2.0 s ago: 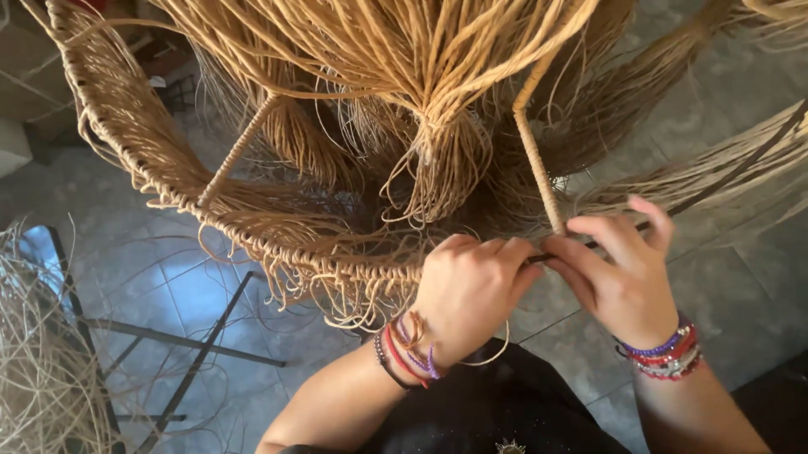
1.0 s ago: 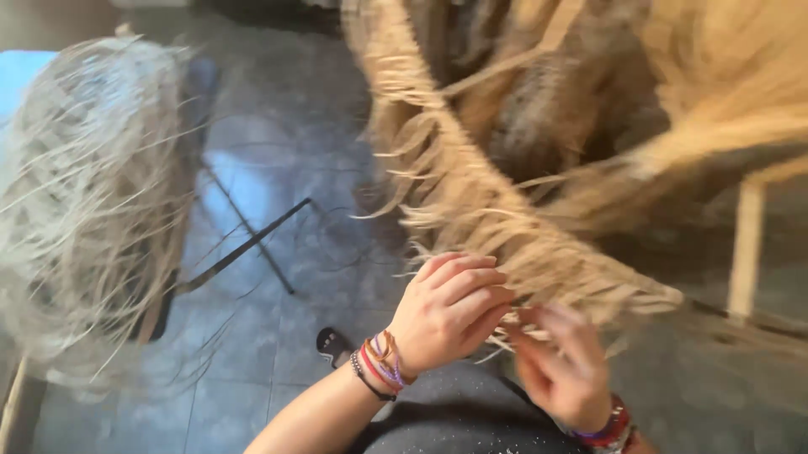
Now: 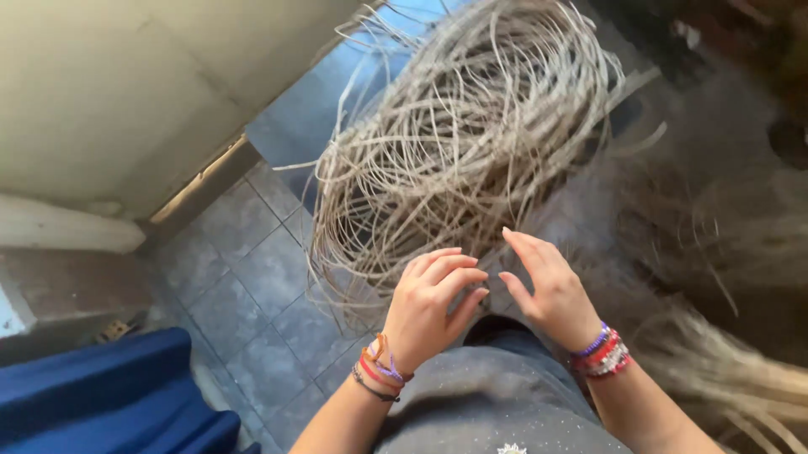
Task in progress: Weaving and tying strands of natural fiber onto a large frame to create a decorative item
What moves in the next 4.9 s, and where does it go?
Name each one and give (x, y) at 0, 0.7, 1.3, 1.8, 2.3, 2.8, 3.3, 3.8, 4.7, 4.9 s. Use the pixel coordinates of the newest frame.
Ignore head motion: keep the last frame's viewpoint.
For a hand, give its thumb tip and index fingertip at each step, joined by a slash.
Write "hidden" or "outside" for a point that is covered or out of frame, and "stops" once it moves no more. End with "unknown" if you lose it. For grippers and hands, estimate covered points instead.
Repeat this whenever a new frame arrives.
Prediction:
long tan fiber strand: hidden (483, 105) (496, 154) (501, 183) (501, 231) (503, 335) (502, 307) (501, 249) (471, 277) (488, 271)
left hand: (483, 289)/(485, 279) (504, 219)/(507, 218) (435, 119)/(461, 111) (441, 140)/(477, 145) (446, 192)/(488, 203) (459, 216)/(470, 230) (481, 266)/(482, 298) (501, 274)/(514, 283) (461, 183)/(453, 196) (474, 253)/(475, 268)
right hand: (504, 272)/(504, 236) (525, 132)/(519, 132) (575, 175)/(562, 184) (546, 221)/(544, 221) (528, 286)/(513, 292) (546, 386)/(527, 379) (504, 365)/(497, 354) (483, 305)/(479, 305) (481, 355)/(469, 359) (479, 334)/(466, 331)

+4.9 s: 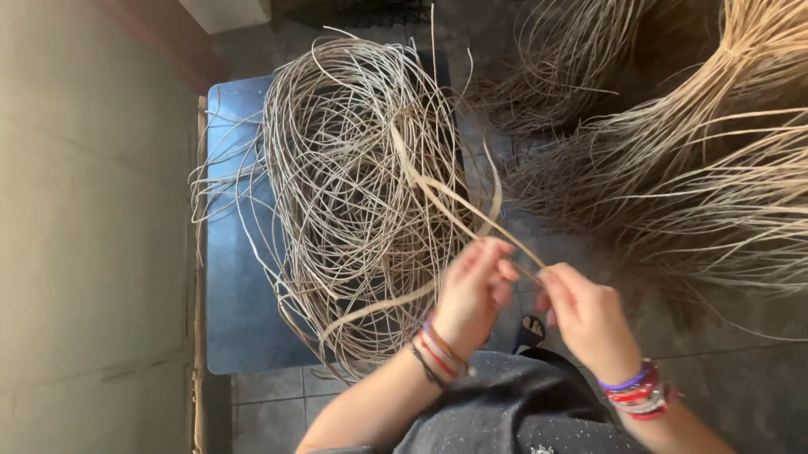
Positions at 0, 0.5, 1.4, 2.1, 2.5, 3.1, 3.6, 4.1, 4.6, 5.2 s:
long tan fiber strand: (505, 237) (500, 241) (534, 264) (536, 282) (594, 289) outside outside outside outside outside
left hand: (485, 238)/(498, 245) (487, 246)/(502, 253) (470, 248)/(490, 222) (490, 245)/(519, 239) (573, 275)/(574, 289) (748, 329)/(733, 322) outside outside outside outside
right hand: (552, 280)/(540, 290) (548, 280)/(534, 287) (580, 297)/(558, 310) (581, 327)/(558, 329) (642, 338)/(627, 344) outside outside outside outside outside

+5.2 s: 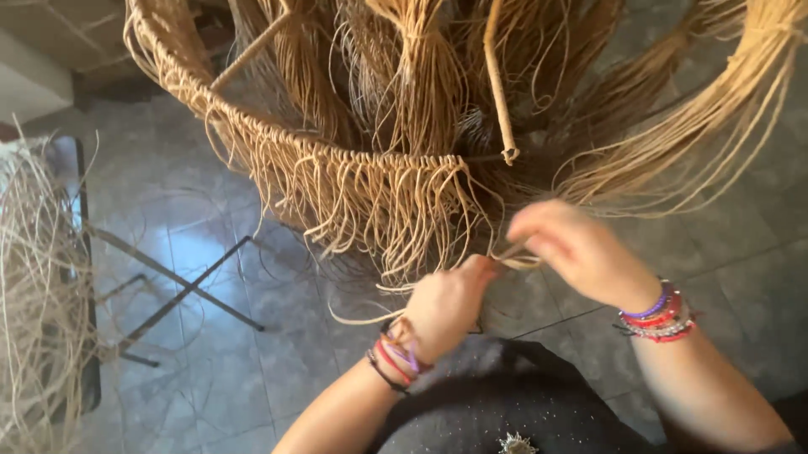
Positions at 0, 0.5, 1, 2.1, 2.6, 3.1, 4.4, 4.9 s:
long tan fiber strand: (508, 259) (495, 250) (499, 239) (482, 247) (475, 278) (478, 264) (486, 181) (501, 187)
left hand: (493, 276)/(490, 270) (483, 278)/(477, 277) (465, 287)/(464, 283) (417, 276)/(420, 272) (411, 282)/(422, 296) (421, 278)/(431, 275) (500, 200)/(490, 188) (500, 179)/(501, 185)
right hand: (531, 242)/(517, 238) (513, 256)/(529, 273) (532, 226)/(548, 249) (553, 227)/(559, 248) (533, 280)/(525, 283) (533, 260)/(537, 266) (496, 186)/(488, 136) (511, 212)/(506, 198)

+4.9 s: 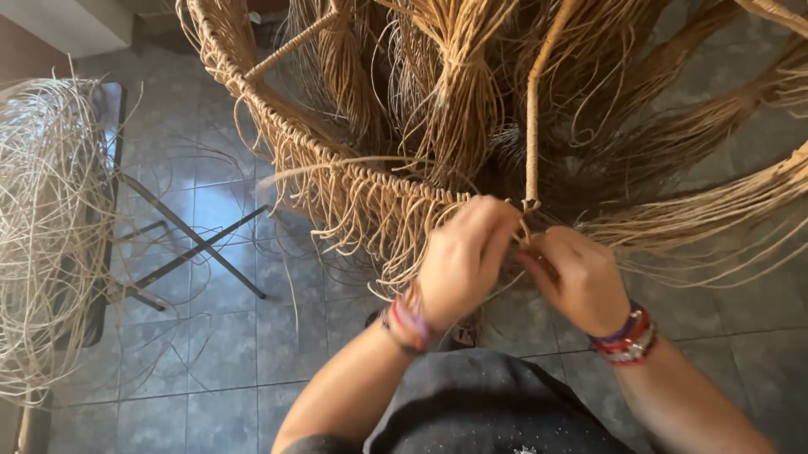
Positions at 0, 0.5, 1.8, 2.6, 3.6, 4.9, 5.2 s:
long tan fiber strand: (518, 233) (511, 202) (522, 255) (516, 249) (499, 253) (478, 271) (478, 249)
left hand: (516, 229)/(516, 235) (498, 175)/(496, 162) (503, 233)/(510, 203) (441, 224)/(455, 207) (402, 240)/(390, 210) (493, 290)/(517, 309) (458, 259)/(466, 298)
right hand: (523, 257)/(521, 242) (535, 223)/(531, 207) (524, 248)/(508, 256) (516, 260)/(497, 261) (505, 260)/(489, 254) (497, 295)/(479, 282) (535, 235)/(528, 223)

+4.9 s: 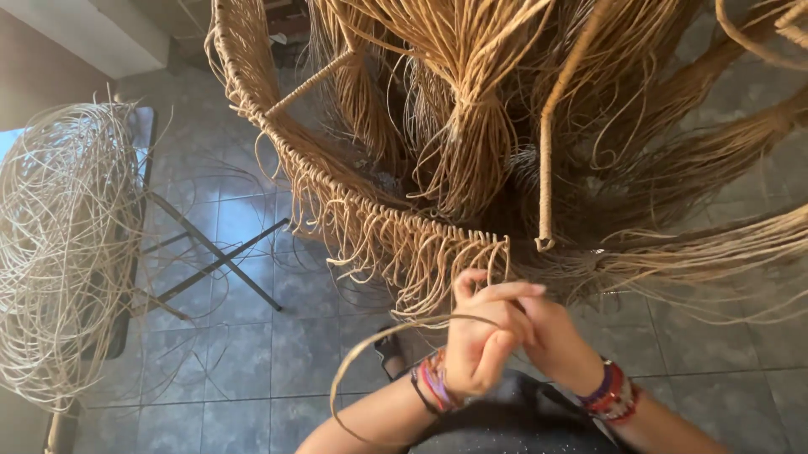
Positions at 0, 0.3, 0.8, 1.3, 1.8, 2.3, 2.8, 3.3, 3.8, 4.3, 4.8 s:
large round frame with fiber fringe: (499, 145) (499, 145) (498, 139) (403, 144) stops
long tan fiber strand: (486, 296) (486, 276) (471, 266) hidden hidden hidden hidden hidden hidden hidden hidden
long tan fiber strand: hidden hidden hidden hidden hidden hidden (31, 281) outside outside outside (44, 203)
left hand: (499, 321)/(524, 341) (464, 288)/(472, 326) (456, 309)/(464, 324) (231, 342)/(252, 357) (67, 368)/(86, 379) (9, 279)/(27, 287) (1, 252)/(80, 239) outside (5, 211)/(34, 192) outside (30, 195)/(48, 202)
right hand: (507, 320)/(489, 306) (544, 264)/(537, 251) (498, 239)/(528, 236) (289, 409)/(272, 385) (119, 387)/(94, 373) (77, 262)/(53, 245) (59, 250)/(73, 246) (19, 207)/(39, 205) outside/(5, 218) (56, 201)/(71, 205) (14, 166)/(40, 167)

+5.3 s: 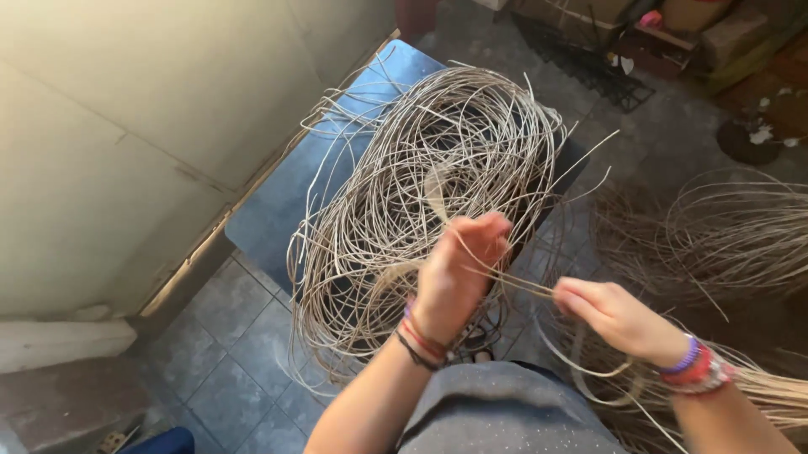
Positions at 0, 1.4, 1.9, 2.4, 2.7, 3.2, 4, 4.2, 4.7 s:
long tan fiber strand: (524, 285) outside outside outside outside outside outside outside outside
left hand: (459, 233)/(489, 234) outside outside outside outside outside outside outside outside
right hand: (563, 296)/(548, 306) outside outside outside outside outside outside outside outside

